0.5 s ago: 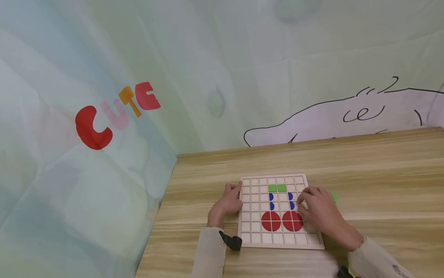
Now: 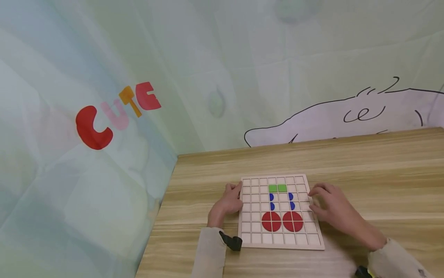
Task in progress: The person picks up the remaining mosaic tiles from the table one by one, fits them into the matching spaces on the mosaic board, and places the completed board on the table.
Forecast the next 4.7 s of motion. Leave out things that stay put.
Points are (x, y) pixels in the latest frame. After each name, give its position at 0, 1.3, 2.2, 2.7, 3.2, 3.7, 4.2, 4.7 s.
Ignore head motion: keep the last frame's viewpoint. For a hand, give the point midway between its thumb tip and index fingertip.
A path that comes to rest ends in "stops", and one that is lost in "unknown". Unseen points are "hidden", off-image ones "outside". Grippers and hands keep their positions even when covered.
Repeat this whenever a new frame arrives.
green square tile: hidden (333, 197) (332, 197) (322, 193) (305, 187) (293, 188) stops
right hand: (300, 200) (320, 198) (320, 198) (310, 194) (294, 188) (285, 188) stops

